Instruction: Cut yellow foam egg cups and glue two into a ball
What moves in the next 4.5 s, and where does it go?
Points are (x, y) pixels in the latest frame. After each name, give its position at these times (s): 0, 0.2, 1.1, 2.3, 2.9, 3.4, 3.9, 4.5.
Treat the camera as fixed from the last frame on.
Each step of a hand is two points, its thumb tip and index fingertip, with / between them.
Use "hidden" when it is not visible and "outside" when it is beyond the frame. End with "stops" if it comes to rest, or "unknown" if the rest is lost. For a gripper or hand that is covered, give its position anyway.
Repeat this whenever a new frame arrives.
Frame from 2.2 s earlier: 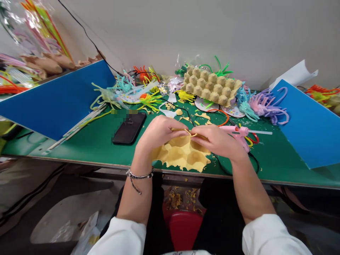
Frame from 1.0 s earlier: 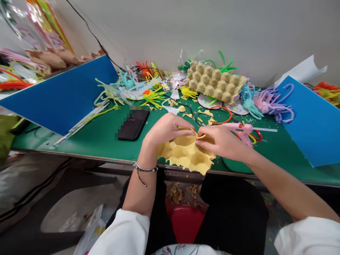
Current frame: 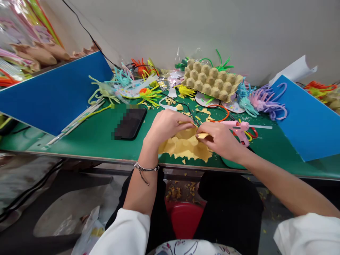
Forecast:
yellow egg tray section: (184, 147) (186, 150) (202, 153) (203, 159) (199, 154) (211, 116) (187, 86) (189, 90)
single yellow egg cup: hidden hidden hidden hidden hidden (233, 139) (203, 117) (204, 117)
left hand: (192, 125)/(193, 126) (195, 128)/(194, 129) (213, 135)/(207, 136) (214, 139)/(207, 139) (211, 138)/(206, 138) (209, 126)/(204, 95) (194, 103)/(183, 95) (192, 101)/(189, 101)
right hand: (201, 137)/(198, 140) (197, 142)/(198, 141) (212, 153)/(220, 151) (207, 161)/(206, 158) (202, 156)/(210, 157) (219, 131)/(220, 133) (191, 108)/(194, 110) (195, 108)/(194, 112)

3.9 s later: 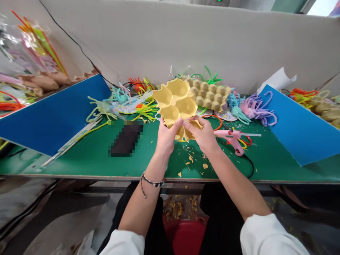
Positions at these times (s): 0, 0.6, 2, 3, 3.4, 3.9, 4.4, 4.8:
yellow egg tray section: (176, 103) (178, 107) (181, 103) (163, 118) (160, 128) stops
single yellow egg cup: (193, 130) (194, 130) (195, 132) (251, 114) (189, 140) (195, 134) (196, 129) (185, 122)
red and yellow handled scissors: (243, 142) (243, 142) (243, 142) (243, 142) (243, 142) (243, 142) (243, 142) (249, 134)
left hand: (184, 118)/(175, 110) (182, 115)/(181, 115) (186, 119)/(172, 106) (157, 122)/(153, 118) (196, 134)/(197, 126) (194, 124)/(199, 128) (191, 120)/(193, 123) (178, 114)/(185, 116)
right hand: (181, 123)/(185, 124) (185, 122)/(184, 126) (184, 136)/(188, 127) (235, 111)/(243, 105) (191, 137)/(187, 125) (283, 120)/(282, 119) (239, 140)/(238, 139) (247, 136)/(251, 135)

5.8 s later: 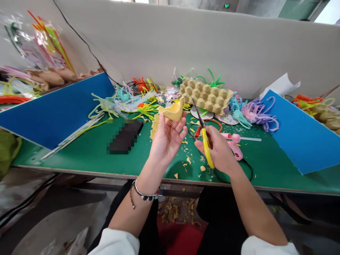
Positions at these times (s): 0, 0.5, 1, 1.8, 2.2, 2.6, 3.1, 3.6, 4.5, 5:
single yellow egg cup: (173, 110) (175, 109) (181, 112) (188, 116) (185, 117) (183, 119) (181, 119) (177, 120) (176, 120) (184, 128)
red and yellow handled scissors: (204, 135) (196, 138) (198, 138) (202, 135) (201, 135) (199, 136) (199, 135) (197, 135) (198, 136) (200, 134)
left hand: (162, 109)/(181, 112) (172, 117)/(178, 110) (182, 120)/(184, 110) (188, 123)/(189, 113) (184, 119)/(188, 119) (181, 121)/(183, 129) (181, 122)/(179, 131) (175, 118)/(173, 129) (172, 115)/(177, 123) (180, 125)/(182, 131)
right hand: (192, 141)/(204, 142) (187, 144)/(201, 142) (190, 140)/(201, 144) (194, 136)/(203, 138) (196, 136)/(204, 142) (194, 136)/(201, 141) (196, 137)/(203, 141) (194, 138)/(200, 141) (194, 136)/(201, 142) (195, 135)/(200, 135)

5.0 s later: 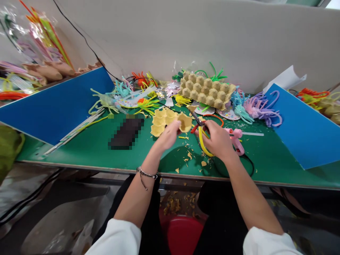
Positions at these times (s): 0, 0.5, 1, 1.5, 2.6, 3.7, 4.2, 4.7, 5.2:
single yellow egg cup: (184, 123) (176, 114) (177, 116) (176, 115) (179, 117) (178, 118) (182, 117) (179, 119) (180, 121)
left hand: (180, 120)/(182, 126) (169, 112)/(181, 114) (171, 108)/(182, 115) (167, 111)/(179, 118) (171, 113)/(181, 118) (165, 103)/(180, 118) (186, 120)/(182, 125) (180, 119)/(179, 124) (189, 128)/(183, 131)
right hand: (195, 130)/(200, 130) (194, 138)/(201, 131) (193, 136)/(200, 130) (193, 138)/(202, 134) (195, 134)/(202, 138) (192, 132)/(200, 138) (191, 136)/(201, 135) (191, 135)/(200, 138) (190, 137)/(199, 134)

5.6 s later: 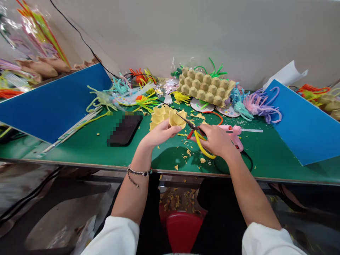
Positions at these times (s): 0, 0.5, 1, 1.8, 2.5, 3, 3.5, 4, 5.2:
single yellow egg cup: (177, 119) (180, 113) (180, 119) (182, 120) (184, 122) (182, 123) (179, 118) (181, 124) (180, 125)
left hand: (185, 129)/(174, 131) (191, 119)/(185, 119) (189, 126)/(179, 129) (188, 126)/(177, 133) (184, 118)/(177, 129) (180, 115)/(174, 130) (188, 119)/(178, 127) (186, 124)/(177, 133) (173, 112)/(185, 120)

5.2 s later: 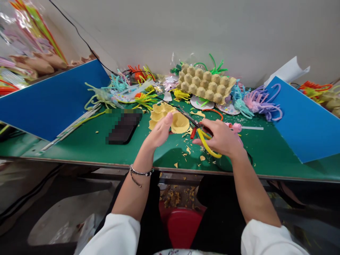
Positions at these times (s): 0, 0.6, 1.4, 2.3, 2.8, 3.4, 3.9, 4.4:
single yellow egg cup: (180, 123) (178, 118) (178, 112) (171, 109) (172, 109) (178, 111) (178, 114) (175, 115)
red and yellow handled scissors: (198, 129) (200, 126) (208, 121) (193, 127) (194, 127) stops
left hand: (173, 109)/(185, 118) (170, 108)/(179, 125) (171, 106)/(182, 112) (185, 116)/(165, 103) (188, 116)/(166, 106) (188, 117)/(182, 104) (188, 121)/(183, 111) (188, 124)/(182, 113)
right hand: (188, 138)/(203, 134) (192, 135)/(207, 130) (197, 123)/(212, 127) (182, 135)/(197, 132) (185, 131)/(200, 136) (185, 129)/(200, 135) (186, 130)/(201, 132) (190, 129)/(203, 133)

